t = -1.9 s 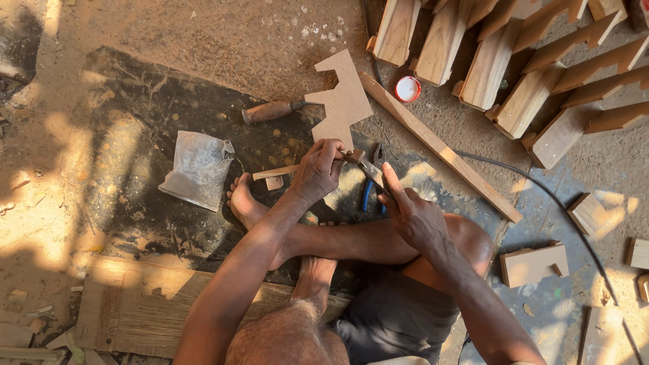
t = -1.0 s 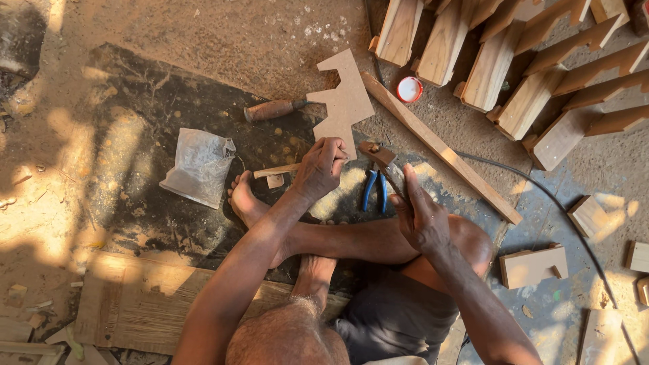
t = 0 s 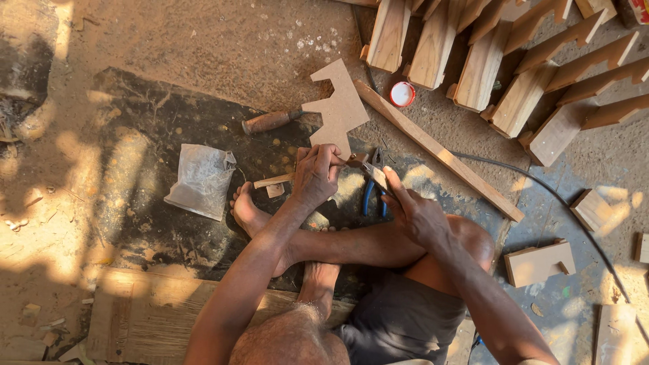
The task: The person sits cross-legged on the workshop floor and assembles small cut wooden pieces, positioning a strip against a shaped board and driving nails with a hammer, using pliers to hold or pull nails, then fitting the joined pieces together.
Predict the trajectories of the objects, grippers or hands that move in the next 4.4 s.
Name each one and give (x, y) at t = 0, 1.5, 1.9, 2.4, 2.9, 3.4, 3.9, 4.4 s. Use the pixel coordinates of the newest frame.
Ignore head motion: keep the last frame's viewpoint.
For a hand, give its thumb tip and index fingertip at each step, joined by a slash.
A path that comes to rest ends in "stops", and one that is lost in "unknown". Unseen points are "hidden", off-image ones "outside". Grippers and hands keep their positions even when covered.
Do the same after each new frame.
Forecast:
hammer with wooden handle: (376, 176) (362, 141) (359, 144) (360, 141) (363, 144) (371, 178) (391, 177) (411, 189)
short wooden strip: (285, 178) (275, 181) stops
left hand: (339, 165)/(337, 155) (333, 177)/(335, 149) stops
right hand: (386, 204)/(390, 174) (349, 170)/(371, 132) (354, 169)/(368, 132) (351, 168)/(367, 132) (358, 173)/(379, 136) (383, 205)/(390, 175) (390, 203)/(404, 174) (387, 205)/(400, 178)

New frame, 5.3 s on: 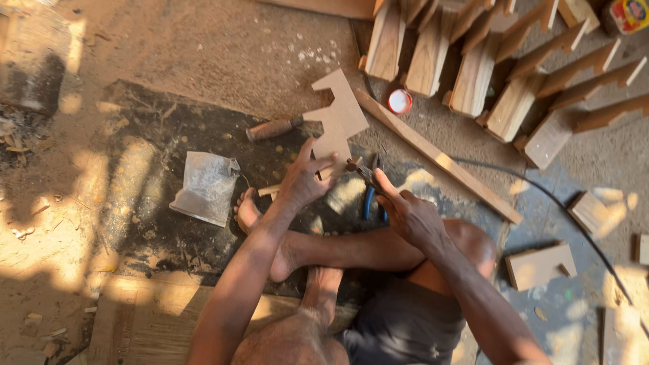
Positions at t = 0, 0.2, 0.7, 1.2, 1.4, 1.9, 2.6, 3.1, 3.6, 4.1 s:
hammer with wooden handle: (370, 179) (401, 184) (374, 179) (368, 140) (359, 139) stops
short wooden strip: (277, 189) (277, 189) (275, 188) (276, 189) (273, 189) (304, 182) (294, 184) (271, 190) stops
left hand: (336, 178)/(337, 153) (336, 182)/(336, 156) (337, 184)/(337, 159) (334, 185)/(335, 154) (327, 184)/(332, 151) (299, 160)/(297, 144) (275, 153)/(275, 145) (318, 171)/(323, 162) (327, 176)/(323, 169) (327, 176)/(324, 169)
right hand: (381, 199)/(386, 170) (383, 201)/(389, 173) (374, 212)/(377, 183) (351, 169)/(381, 134) (343, 166)/(372, 131) (347, 168)/(372, 134) stops

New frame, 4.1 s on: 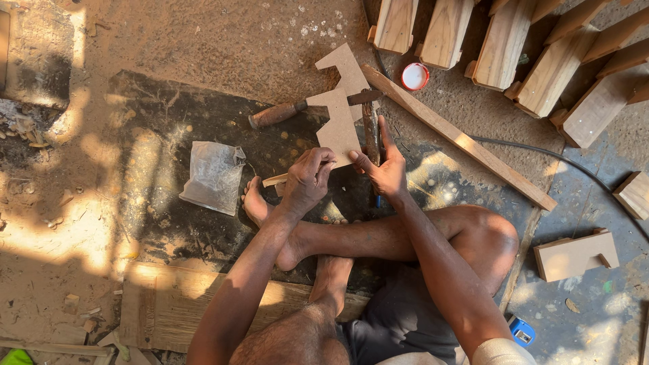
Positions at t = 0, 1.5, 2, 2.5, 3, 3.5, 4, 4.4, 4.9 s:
hammer with wooden handle: (370, 124) (374, 157) (377, 169) (373, 169) (380, 165) (370, 168) (370, 168) (365, 171) (378, 126)
left hand: (334, 164)/(330, 156) (333, 164)/(330, 156) (334, 163)/(329, 155) (336, 161)/(324, 148) (335, 160)/(326, 152) (339, 166)/(327, 152) (337, 164)/(328, 155) (337, 164)/(327, 153) (338, 170)/(312, 123)
right hand: (353, 155)/(383, 118) (378, 185)/(386, 149) (378, 199)/(380, 167) (382, 198)/(385, 163) (386, 196)/(387, 162) (378, 197)/(379, 163) (381, 197)/(383, 162) (378, 195)/(385, 157) (352, 156)/(392, 117)

